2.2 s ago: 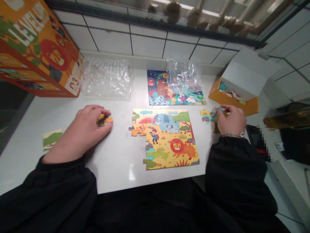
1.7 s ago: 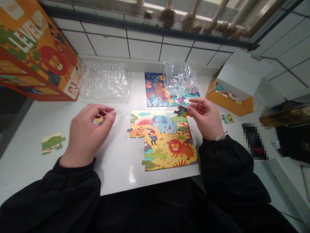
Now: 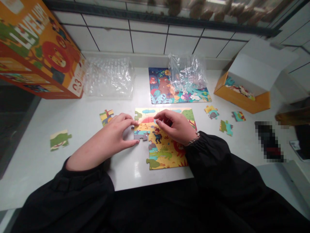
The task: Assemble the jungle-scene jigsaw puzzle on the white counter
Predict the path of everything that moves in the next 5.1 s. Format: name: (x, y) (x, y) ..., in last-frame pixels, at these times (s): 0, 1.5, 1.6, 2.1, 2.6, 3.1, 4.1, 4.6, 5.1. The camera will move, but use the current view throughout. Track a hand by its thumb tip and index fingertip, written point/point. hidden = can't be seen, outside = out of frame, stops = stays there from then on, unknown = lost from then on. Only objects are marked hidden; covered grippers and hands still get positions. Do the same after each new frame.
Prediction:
yellow, blue and gray puzzle piece: (141, 133) (141, 143) (141, 144) (142, 145) stops
left hand: (141, 141)/(139, 127) (139, 149)/(137, 138) (139, 149)/(137, 139) (138, 151)/(136, 140) (141, 153)/(139, 137) (142, 152)/(142, 139) (145, 150)/(145, 142) (146, 149)/(147, 142) (145, 149)/(147, 138)
right hand: (157, 122)/(155, 121) (157, 123)/(156, 124) (157, 123)/(156, 124) (157, 123)/(156, 124) (157, 124)/(156, 125) (157, 124)/(156, 125) (157, 124)/(156, 125) (157, 124)/(155, 125) (158, 129)/(153, 131)

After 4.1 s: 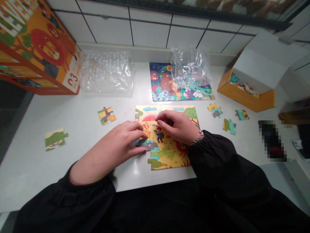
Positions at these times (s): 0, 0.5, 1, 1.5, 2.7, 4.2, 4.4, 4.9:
yellow, blue and gray puzzle piece: (145, 144) (145, 145) (146, 144) (145, 144) (142, 143) (100, 125) (105, 127) (99, 130)
gray hippo puzzle piece: (216, 111) (216, 111) (216, 111) (216, 111) (216, 111) (214, 108) (212, 107) (188, 109)
left hand: (146, 149)/(146, 141) (147, 148)/(149, 141) (146, 149)/(148, 138) (146, 150)/(146, 135) (144, 149)/(142, 139) (106, 122)/(107, 122) (112, 123)/(113, 122) (130, 128)/(130, 127)
right hand: (159, 123)/(158, 124) (159, 123)/(157, 124) (160, 128)/(155, 130) (161, 128)/(155, 129) (160, 127)/(155, 128) (213, 111)/(218, 104) (211, 111)/(216, 102) (192, 102)/(193, 102)

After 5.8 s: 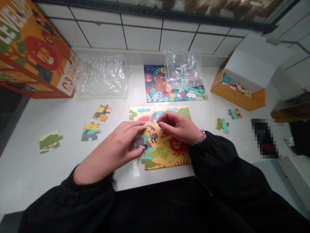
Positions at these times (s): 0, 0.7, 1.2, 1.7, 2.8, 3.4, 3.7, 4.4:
gray hippo puzzle piece: (141, 140) (131, 145) (132, 144) (133, 143) (136, 145) stops
left hand: (143, 145)/(148, 132) (126, 153)/(132, 136) (127, 150)/(137, 136) (132, 152)/(135, 139) (138, 148)/(141, 140) (137, 147)/(138, 131) (139, 148)/(140, 142) (133, 141)/(136, 140)
right hand: (158, 126)/(158, 125) (159, 125)/(159, 126) (159, 126)/(159, 127) (159, 127)/(158, 127) (158, 127)/(158, 127) (158, 127)/(158, 127) (158, 127)/(158, 128) (208, 103)/(208, 102)

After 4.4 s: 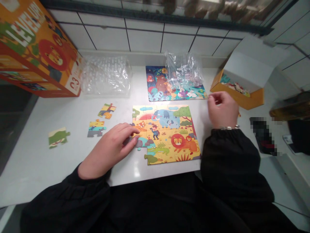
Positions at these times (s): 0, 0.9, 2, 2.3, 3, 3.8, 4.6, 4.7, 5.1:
teal, yellow and red puzzle piece: hidden (231, 110) (181, 132) (180, 135) (180, 135) hidden hidden hidden hidden
green and turquoise puzzle piece: (221, 123) (221, 123) (221, 123) (224, 122) (225, 123) (147, 129) (147, 131) (149, 132) (149, 133)
left hand: (137, 137)/(139, 136) (135, 138)/(136, 140) (137, 137)/(137, 141) (137, 137)/(136, 141) (134, 135)/(135, 136) (142, 141)/(138, 124) (148, 145)/(146, 121) (147, 145)/(146, 120) (146, 144)/(147, 126)
right hand: (207, 102)/(208, 101) (224, 111)/(233, 108) (187, 121)/(195, 132) (216, 123)/(221, 119) (220, 125)/(224, 119) (150, 127)/(159, 126) (150, 131)/(152, 119) (150, 131)/(152, 117) (154, 121)/(152, 117)

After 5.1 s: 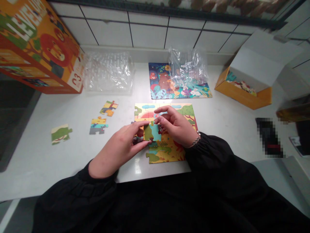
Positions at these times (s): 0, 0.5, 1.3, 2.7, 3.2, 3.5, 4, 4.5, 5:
green and turquoise puzzle piece: (152, 131) (147, 134) (152, 134) (142, 158) (141, 157) (141, 157) (142, 155) (155, 157) (155, 157)
left hand: (148, 142)/(149, 124) (141, 138)/(152, 123) (144, 141)/(150, 126) (134, 167)/(140, 164) (133, 170)/(145, 163) (133, 172)/(145, 163) (138, 167)/(148, 162) (141, 168)/(146, 158) (150, 171)/(155, 154)
right hand: (156, 119)/(155, 114) (153, 127)/(150, 123) (155, 124)/(151, 123) (156, 123)/(155, 124) (155, 124)/(155, 126) (155, 125)/(155, 126) (155, 125)/(155, 127) (155, 125)/(155, 126) (169, 118)/(167, 118)

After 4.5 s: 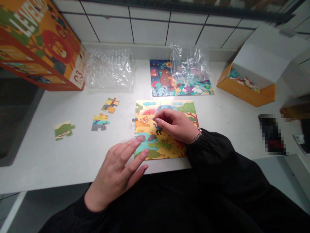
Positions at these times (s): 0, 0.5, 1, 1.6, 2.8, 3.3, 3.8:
teal, yellow and red puzzle piece: hidden (182, 132) (192, 130) (186, 123) (164, 108) stops
yellow tree-trunk puzzle piece: (111, 105) (111, 105) (111, 105) (111, 105) (129, 112) (139, 114) (140, 113)
partly assembled yellow jungle puzzle: (167, 129) (167, 129) (175, 129) (179, 130) stops
left hand: (142, 163)/(147, 153) (151, 167)/(155, 151) (165, 175)/(167, 152) (167, 167)/(168, 146) (131, 106)/(123, 102) (139, 111)/(135, 107) (138, 111)/(134, 108)
right hand: (156, 121)/(156, 123) (170, 114)/(168, 115) (190, 132)/(191, 120) (185, 127)/(183, 119) (164, 110)/(161, 106) (165, 106)/(164, 105) (165, 106)/(164, 105)

